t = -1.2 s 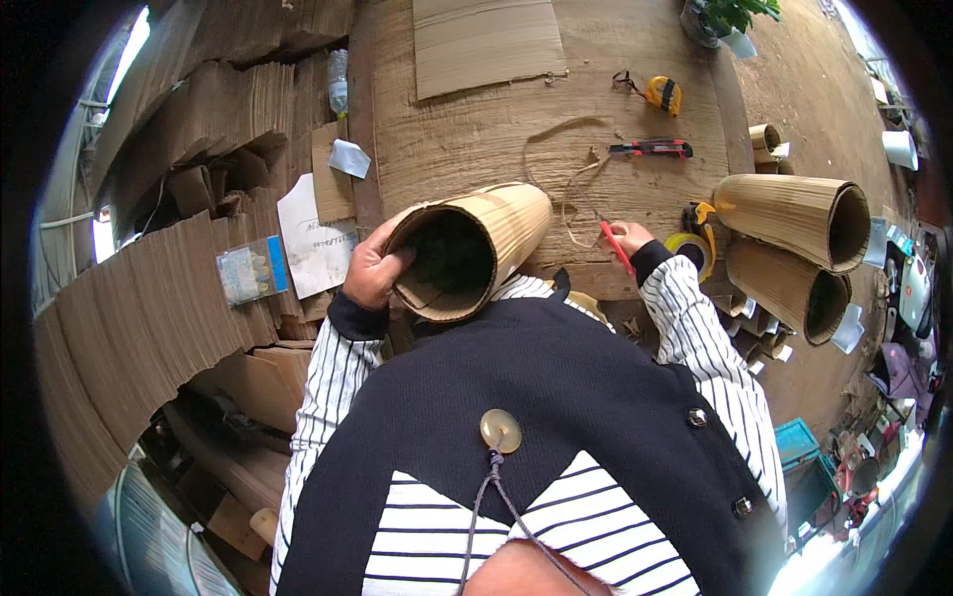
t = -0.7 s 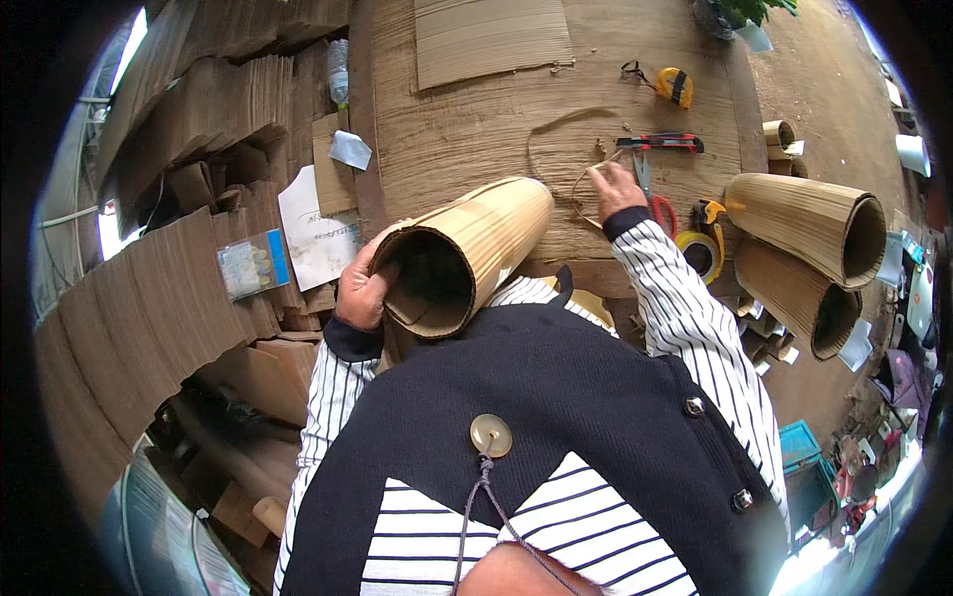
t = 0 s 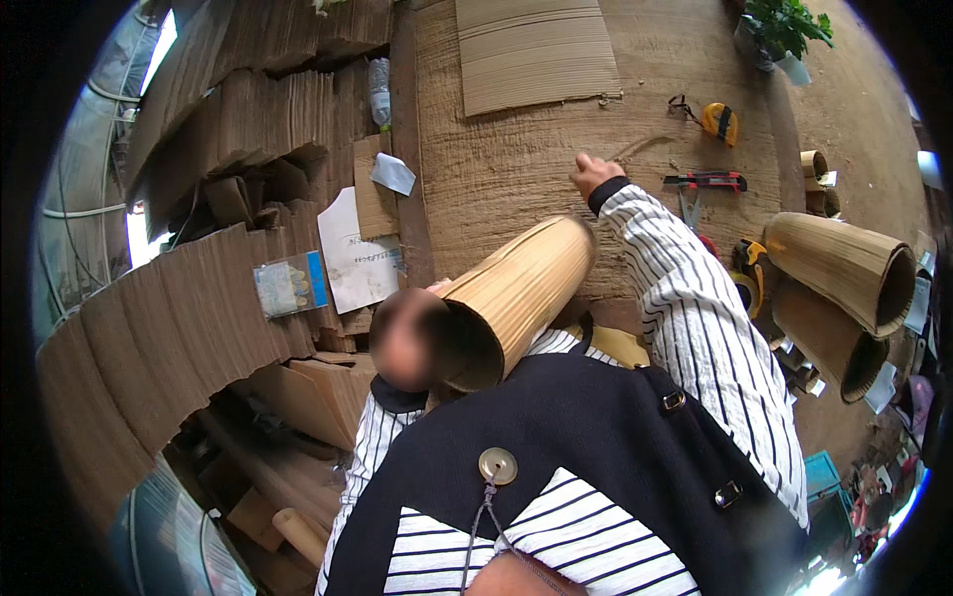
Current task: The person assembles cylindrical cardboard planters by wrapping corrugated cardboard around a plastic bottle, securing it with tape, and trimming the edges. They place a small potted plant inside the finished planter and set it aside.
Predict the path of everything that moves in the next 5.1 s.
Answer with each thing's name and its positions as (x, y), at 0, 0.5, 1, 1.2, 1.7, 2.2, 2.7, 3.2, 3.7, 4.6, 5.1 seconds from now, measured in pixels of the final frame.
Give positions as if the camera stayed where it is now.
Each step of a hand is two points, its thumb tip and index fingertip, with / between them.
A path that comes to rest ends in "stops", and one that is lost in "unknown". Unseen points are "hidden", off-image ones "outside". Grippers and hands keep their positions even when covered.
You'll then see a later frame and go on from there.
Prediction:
rolled cardboard tube planter: (503, 298) (543, 265) (563, 291) (573, 298) (559, 260) stops
thin cardboard offcut strips: (625, 152) (670, 249) (664, 420) (661, 418) (599, 508) hidden hidden hidden hidden hidden hidden
white and blue paper label: (393, 173) (393, 173) (393, 173) (393, 173) (393, 173) (393, 173) (393, 173) (407, 172) (212, 242) (368, 518) (477, 502)
left hand: (430, 318)/(433, 294) (482, 268)/(483, 237) (499, 222)/(500, 185) (504, 212)/(501, 164) (478, 167)/(475, 107) (460, 182)/(470, 161) (435, 197)/(426, 190) (420, 162)/(422, 159) (370, 217)/(370, 206) (465, 350)/(453, 366) (514, 363)/(506, 367)
right hand: (581, 180)/(581, 180) (699, 281)/(697, 269) (663, 447)/(664, 446) (665, 450)/(668, 446) (577, 513)/(584, 509) (645, 430)/(647, 423) (686, 383)/(691, 372) (652, 411)/(664, 399) (471, 257)/(490, 164) (569, 352)/(543, 329) (585, 344)/(595, 303)

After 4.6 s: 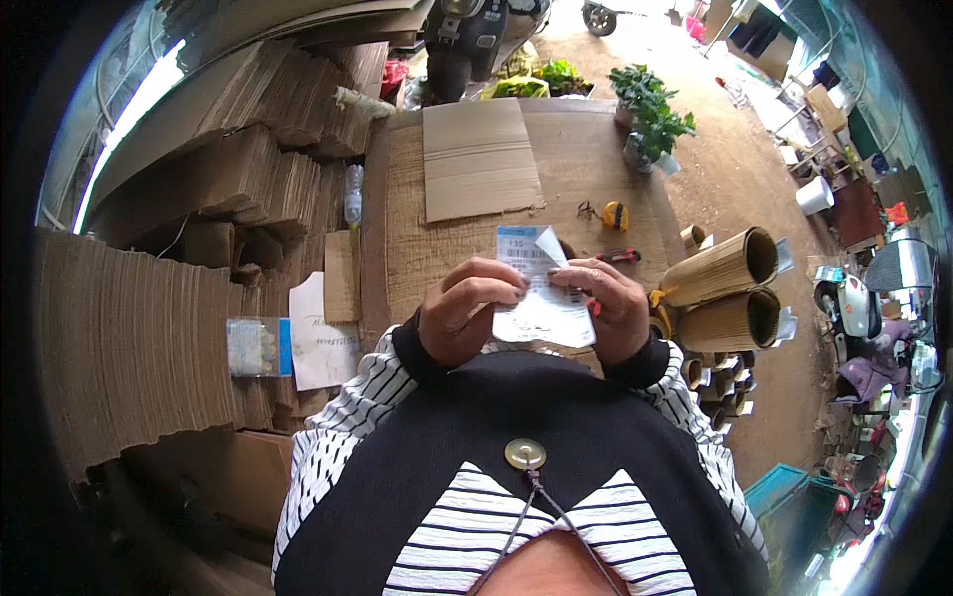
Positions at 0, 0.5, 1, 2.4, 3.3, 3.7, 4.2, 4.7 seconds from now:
rolled cardboard tube planter: (564, 256) (564, 256) (564, 256) (553, 326) (550, 327) (551, 320) (560, 322) (617, 303)
white and blue paper label: (539, 288) (580, 299) (580, 314) (617, 305) (550, 280) (536, 271) (550, 283) (568, 211)
left hand: (510, 302)/(513, 298) (534, 318)/(536, 309) (549, 356)/(539, 343) (518, 305)/(549, 287) (527, 304)/(556, 297) (509, 301)/(534, 285) (503, 360)/(513, 345) (569, 290)/(570, 284)
right hand: (566, 304)/(557, 275) (570, 308)/(576, 269) (581, 336)/(588, 316) (615, 311)/(613, 302) (567, 286)/(572, 282) (548, 280)/(554, 271) (728, 315)/(747, 305) (726, 312)/(735, 299)

